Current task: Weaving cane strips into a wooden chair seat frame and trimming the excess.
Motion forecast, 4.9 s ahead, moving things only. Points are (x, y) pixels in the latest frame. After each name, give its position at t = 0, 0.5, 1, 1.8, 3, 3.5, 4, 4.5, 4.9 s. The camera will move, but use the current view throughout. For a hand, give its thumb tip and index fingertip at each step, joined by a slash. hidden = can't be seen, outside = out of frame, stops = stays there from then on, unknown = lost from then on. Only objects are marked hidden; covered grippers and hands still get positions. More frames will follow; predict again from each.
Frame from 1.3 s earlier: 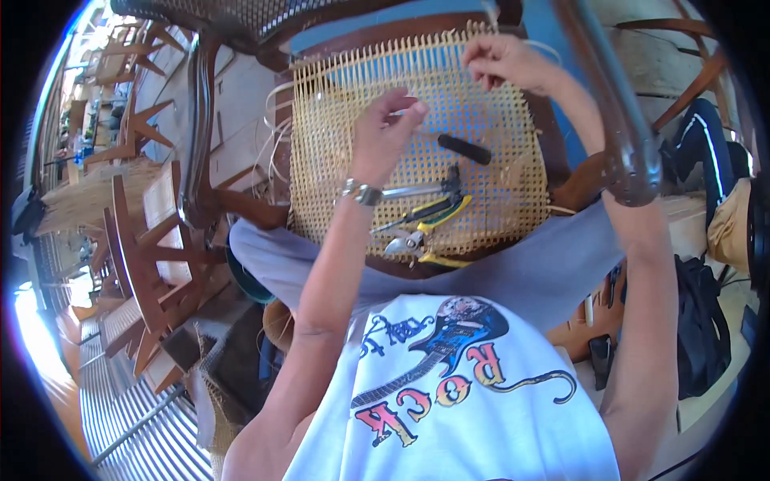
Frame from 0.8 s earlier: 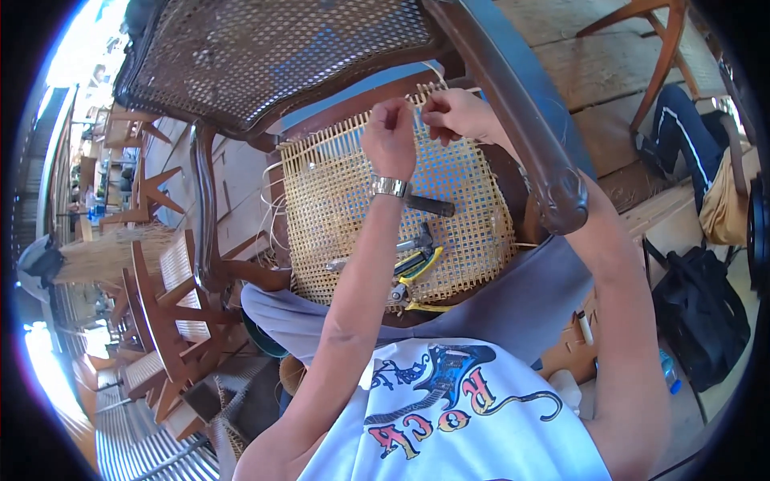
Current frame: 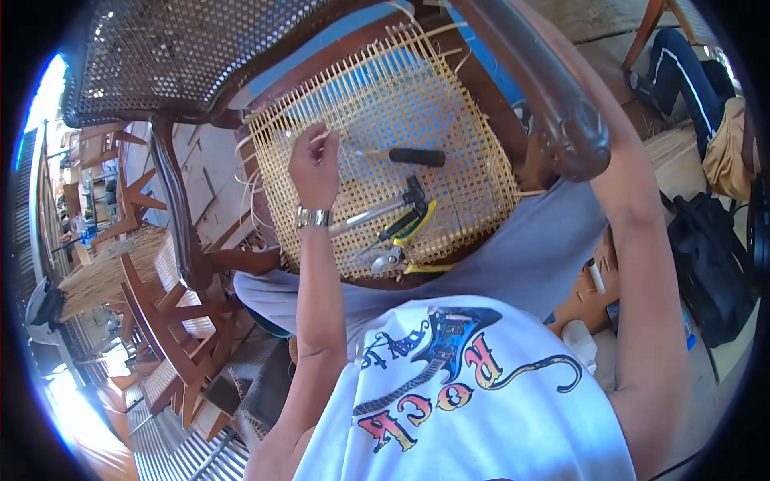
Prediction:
long thin cane strip: (337, 82) (332, 81) (320, 86) (317, 86) (326, 76) (324, 81) (332, 74) (309, 88) (329, 82)
black-handled awl: (403, 155) (403, 155) hidden hidden hidden hidden (423, 47) (394, 139) (390, 179)
left hand: (334, 136)/(320, 126) (377, 149)/(361, 166) (372, 77)/(376, 86) (391, 50)/(384, 57) (399, 47)/(392, 50) (406, 49)/(400, 53) (425, 49)/(413, 54) (390, 138)/(384, 146) (281, 137)/(271, 132)
right hand: (587, 184)/(578, 166) (424, 49)/(421, 45) (412, 37)/(412, 38) (421, 34)/(428, 33) (439, 18)/(440, 22) (442, 27)/(439, 27) (464, 31)/(467, 28) (446, 33)/(447, 30) (464, 17)/(469, 18)

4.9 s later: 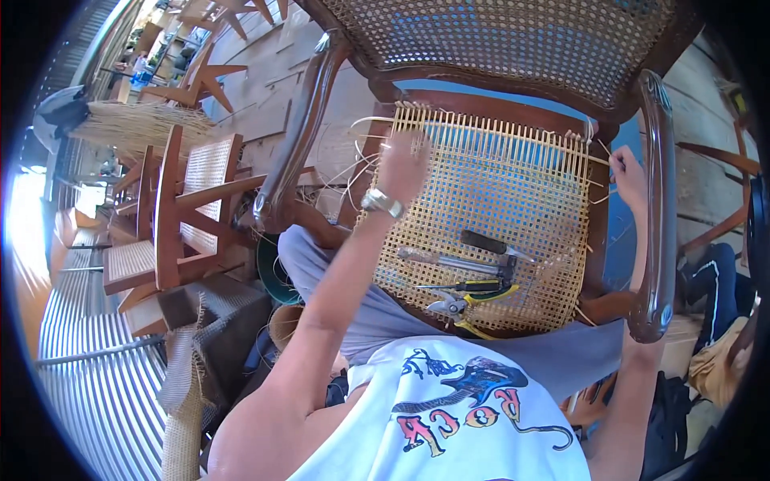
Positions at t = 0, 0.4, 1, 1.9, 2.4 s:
long thin cane strip: (493, 132) (494, 133) (482, 130) (452, 131) (493, 127)
left hand: (427, 145)/(420, 134) (385, 120)/(365, 124) (370, 124)/(349, 110) (239, 179)/(245, 171) (363, 132)/(358, 111)
right hand: (611, 157)/(613, 160) (611, 160)/(615, 161) (613, 158)/(615, 160) (656, 368)/(657, 372) (621, 173)/(623, 174)

